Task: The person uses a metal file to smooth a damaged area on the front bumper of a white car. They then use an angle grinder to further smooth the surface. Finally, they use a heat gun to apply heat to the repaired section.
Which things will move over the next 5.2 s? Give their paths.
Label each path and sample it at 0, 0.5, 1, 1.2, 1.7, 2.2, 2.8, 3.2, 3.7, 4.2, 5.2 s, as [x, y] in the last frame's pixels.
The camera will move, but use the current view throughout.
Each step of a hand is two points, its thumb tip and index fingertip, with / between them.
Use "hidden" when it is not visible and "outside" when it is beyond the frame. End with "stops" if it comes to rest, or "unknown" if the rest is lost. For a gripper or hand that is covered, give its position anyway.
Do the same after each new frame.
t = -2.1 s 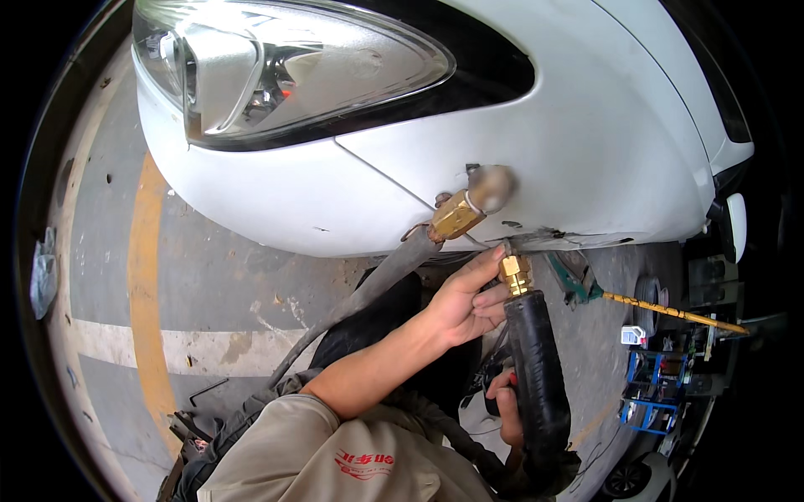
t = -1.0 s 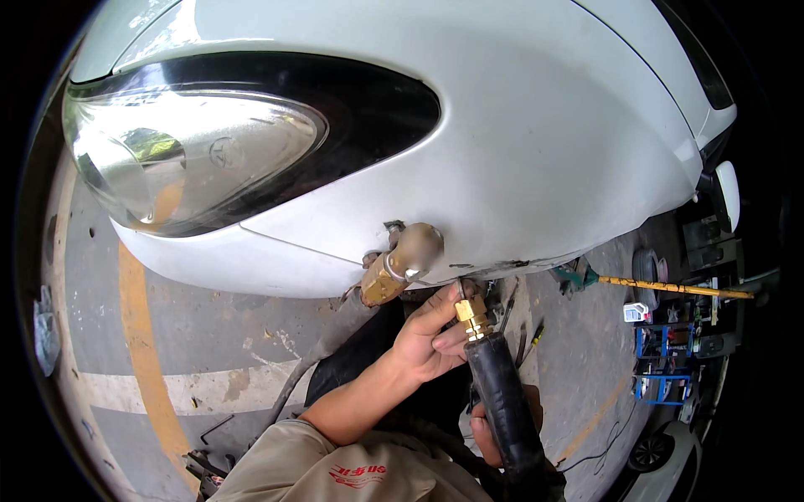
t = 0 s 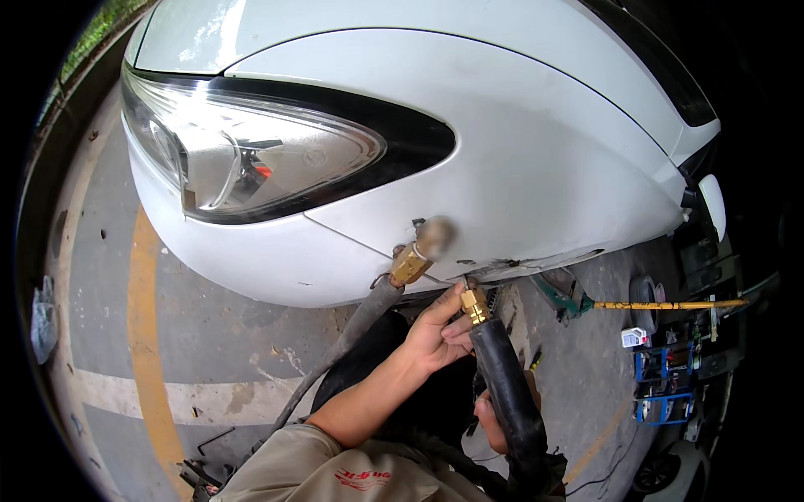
black spot welding gun with brass tip: [505, 379] [505, 384] [487, 400] [460, 392] outside outside [489, 500] [499, 453] [487, 441] [486, 434] [483, 447]
small metal washer: [466, 281] [466, 288] [423, 330] hidden hidden hidden hidden hidden hidden hidden hidden
left hand: [455, 287]/[468, 293] [455, 290]/[467, 298] [415, 317]/[418, 335] [399, 366]/[407, 372] outside outside outside/[501, 498] [508, 463]/[509, 459] [497, 451]/[498, 447] [496, 445]/[497, 442] [495, 459]/[495, 454]
right hand: [477, 404]/[494, 390] [484, 406]/[492, 394] [461, 428]/[481, 400] [453, 432]/[458, 410] outside unknown

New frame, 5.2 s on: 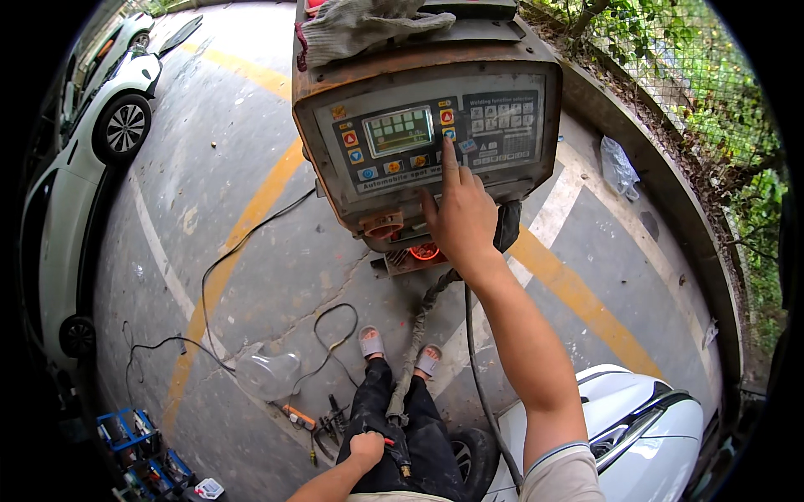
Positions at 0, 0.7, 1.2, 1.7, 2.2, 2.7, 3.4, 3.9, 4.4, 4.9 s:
black spot welding gun with brass tip: [391, 444] [391, 443] [392, 441] [392, 440] [391, 440] [391, 440] [389, 414] [453, 434] outside outside
right hand: [428, 194]/[455, 141] [454, 195]/[455, 138] [460, 196]/[456, 139] [447, 196]/[454, 138] [449, 197]/[454, 139] [449, 210]/[455, 153] [456, 422]/[465, 416] [441, 438]/[436, 399] outside outside

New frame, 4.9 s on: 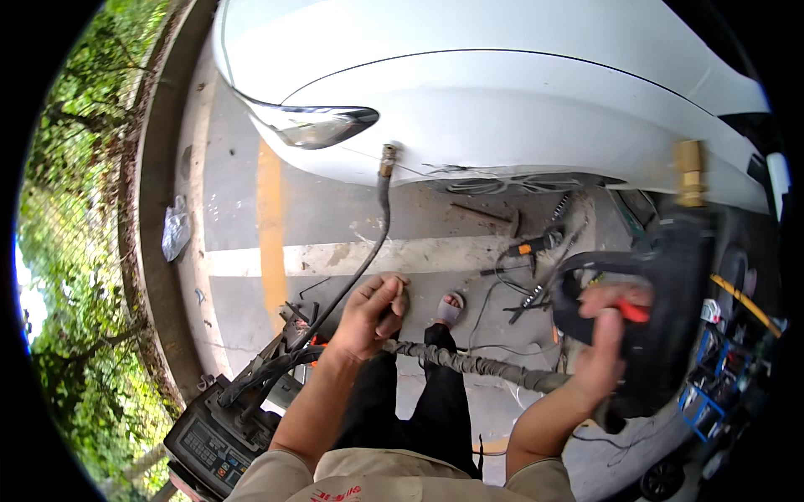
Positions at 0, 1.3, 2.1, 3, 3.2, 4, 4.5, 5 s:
black spot welding gun with brass tip: [666, 301] [484, 283] [486, 247] [490, 254] [485, 254] [479, 248] [507, 303] [505, 303]
small metal washer: hidden [457, 199] [464, 165] [470, 172] [471, 175] [459, 162] [448, 216] [453, 223]
left hand: [391, 281]/[403, 286] [451, 198]/[458, 202] [459, 166]/[471, 173] [463, 173]/[469, 175] [465, 175]/[470, 177] [460, 165]/[461, 176] [443, 218]/[449, 212] [444, 225]/[446, 206]
right hand: [606, 319]/[618, 295] [466, 288]/[476, 285] [467, 257]/[478, 251] [475, 273]/[494, 263] [471, 273]/[489, 265] [461, 254]/[471, 244] [482, 310]/[489, 304] [482, 310]/[486, 309]

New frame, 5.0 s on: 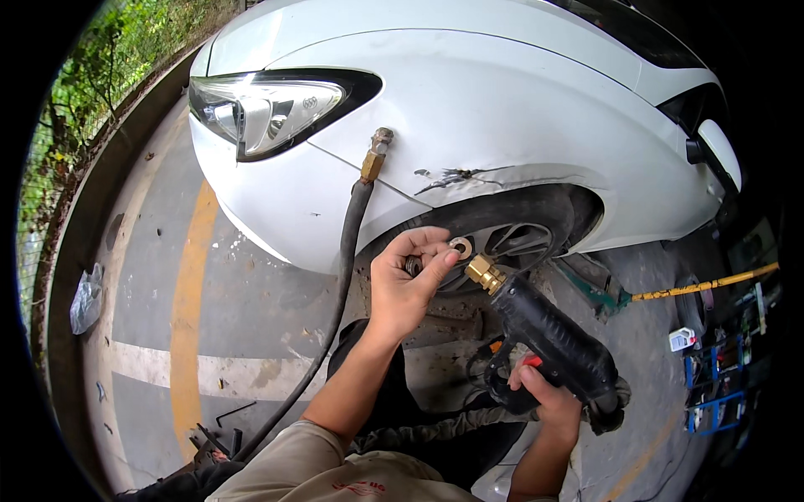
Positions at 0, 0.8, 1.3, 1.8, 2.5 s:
black spot welding gun with brass tip: [553, 341] [530, 318] [516, 282] [507, 278] [509, 287]
small metal washer: [460, 247] [442, 235] [454, 200] stops
left hand: [450, 250]/[447, 229] [433, 230]/[448, 238] [447, 204]/[454, 200] [445, 204]/[451, 203] [446, 208]/[452, 207]
right hand: [523, 368]/[528, 364] [503, 352]/[508, 338] [485, 307]/[498, 304] [486, 306]/[491, 306] [485, 328]/[499, 316]

